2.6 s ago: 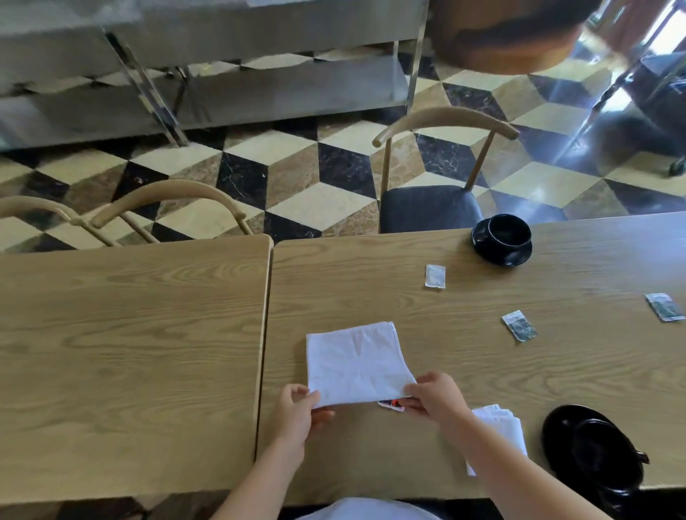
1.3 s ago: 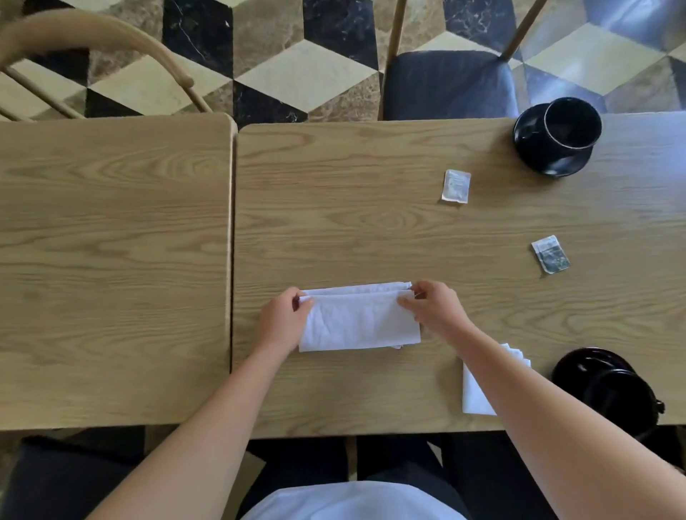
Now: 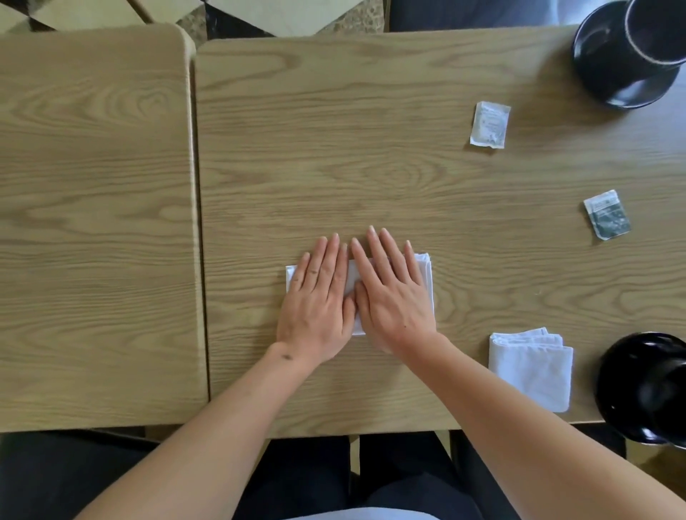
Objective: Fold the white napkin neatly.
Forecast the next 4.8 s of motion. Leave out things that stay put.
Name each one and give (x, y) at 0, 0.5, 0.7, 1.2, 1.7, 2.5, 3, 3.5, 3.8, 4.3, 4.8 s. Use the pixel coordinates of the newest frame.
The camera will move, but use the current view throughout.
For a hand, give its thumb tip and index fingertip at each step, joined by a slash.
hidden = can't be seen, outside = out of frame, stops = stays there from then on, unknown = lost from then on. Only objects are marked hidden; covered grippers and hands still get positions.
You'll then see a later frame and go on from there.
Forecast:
white cloth napkin: (357, 292) (360, 297) (357, 305) (358, 308) (371, 256) (391, 299) (379, 286) (380, 284) (381, 289) (384, 290) (372, 285)
left hand: (348, 288)/(337, 247) (429, 380)/(437, 384) (413, 355)/(423, 372) (358, 326)/(358, 339) (346, 295)/(323, 270) (346, 329)/(394, 301) (358, 311)/(384, 312) (360, 260)/(349, 278) (352, 254)/(353, 276) (368, 276)/(368, 262) (348, 259)/(346, 257)
right hand: (360, 282)/(358, 243) (406, 278)/(421, 251) (398, 285)/(411, 257) (372, 278)/(383, 281) (383, 315)/(381, 310) (425, 327)/(412, 326) (410, 328)/(394, 312) (396, 270)/(409, 281) (385, 257)/(399, 250) (383, 273)/(386, 258) (383, 251)/(382, 231)

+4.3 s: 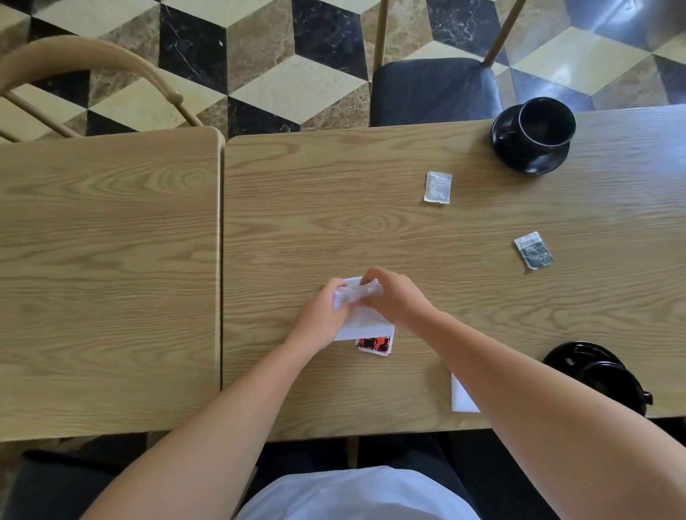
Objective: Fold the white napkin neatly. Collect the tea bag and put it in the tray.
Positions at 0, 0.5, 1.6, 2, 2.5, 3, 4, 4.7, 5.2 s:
white cloth napkin: (362, 311) (353, 307) (355, 305) (355, 305) (372, 300) (497, 261) (617, 145) (606, 140) (609, 149)
left hand: (349, 299)/(349, 290) (334, 288)/(333, 286) (354, 297)/(341, 269) (335, 305)/(326, 287) (363, 298)/(359, 296) (483, 258)/(481, 252) (594, 154)/(596, 128) (584, 175)/(602, 144) (519, 226)/(529, 220)
right hand: (362, 298)/(363, 286) (360, 280)/(360, 265) (347, 278)/(343, 260) (386, 288)/(391, 274) (396, 296)/(404, 313) (521, 266)/(508, 270) (638, 157)/(635, 152) (608, 160)/(611, 145) (560, 212)/(556, 205)

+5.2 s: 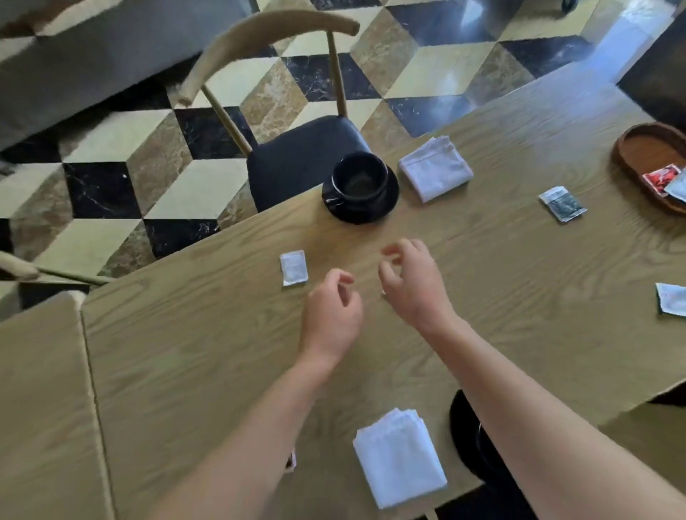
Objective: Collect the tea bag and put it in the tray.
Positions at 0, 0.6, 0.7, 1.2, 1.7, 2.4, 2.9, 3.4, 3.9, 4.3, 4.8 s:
red and black tea bag: (290, 461) (292, 451) (295, 450) (271, 417) (258, 384) hidden hidden hidden hidden hidden hidden
white tea bag: (294, 268) (294, 268) (294, 268) (290, 266) (266, 380) (312, 373) (316, 395) outside hidden hidden hidden
green and white tea bag: (402, 296) (402, 296) (402, 296) (402, 296) (402, 296) (400, 293) (361, 358) outside hidden hidden hidden
left hand: (350, 294)/(356, 285) (267, 467)/(271, 440) (273, 465)/(273, 441) (257, 418)/(254, 429) (246, 384)/(257, 374) (313, 361)/(316, 354) (322, 385)/(328, 376) outside unknown
right hand: (384, 263)/(383, 255) (291, 424)/(291, 410) (297, 374)/(298, 367) (290, 272)/(306, 270) (271, 386)/(281, 394) (399, 294)/(417, 284) (366, 365)/(379, 364) outside unknown

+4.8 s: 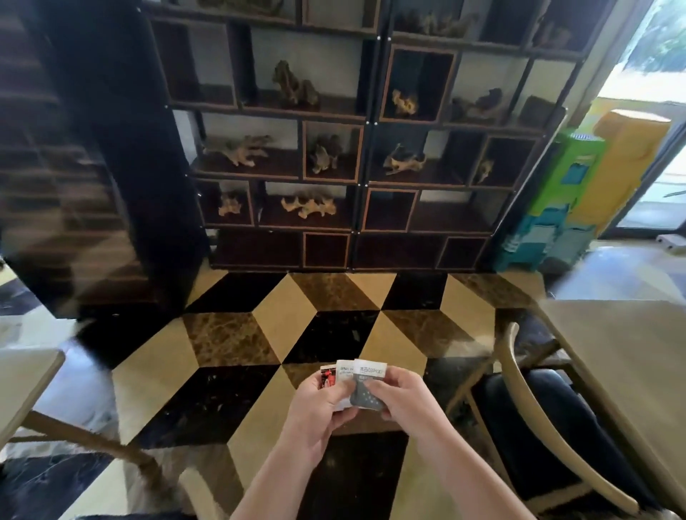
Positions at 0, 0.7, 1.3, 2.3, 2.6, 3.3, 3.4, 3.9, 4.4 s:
red and black tea bag: (328, 377) (188, 268) hidden hidden hidden hidden hidden hidden outside
white tea bag: (344, 383) (199, 266) (45, 316) outside outside hidden hidden hidden hidden
green and white tea bag: (369, 385) (216, 246) (61, 281) outside outside hidden hidden hidden hidden
left hand: (351, 381)/(350, 372) (209, 267)/(204, 261) (76, 299)/(56, 302) outside outside outside outside outside outside
right hand: (365, 374)/(362, 371) (212, 251)/(207, 249) (63, 303)/(52, 302) outside outside outside outside outside outside

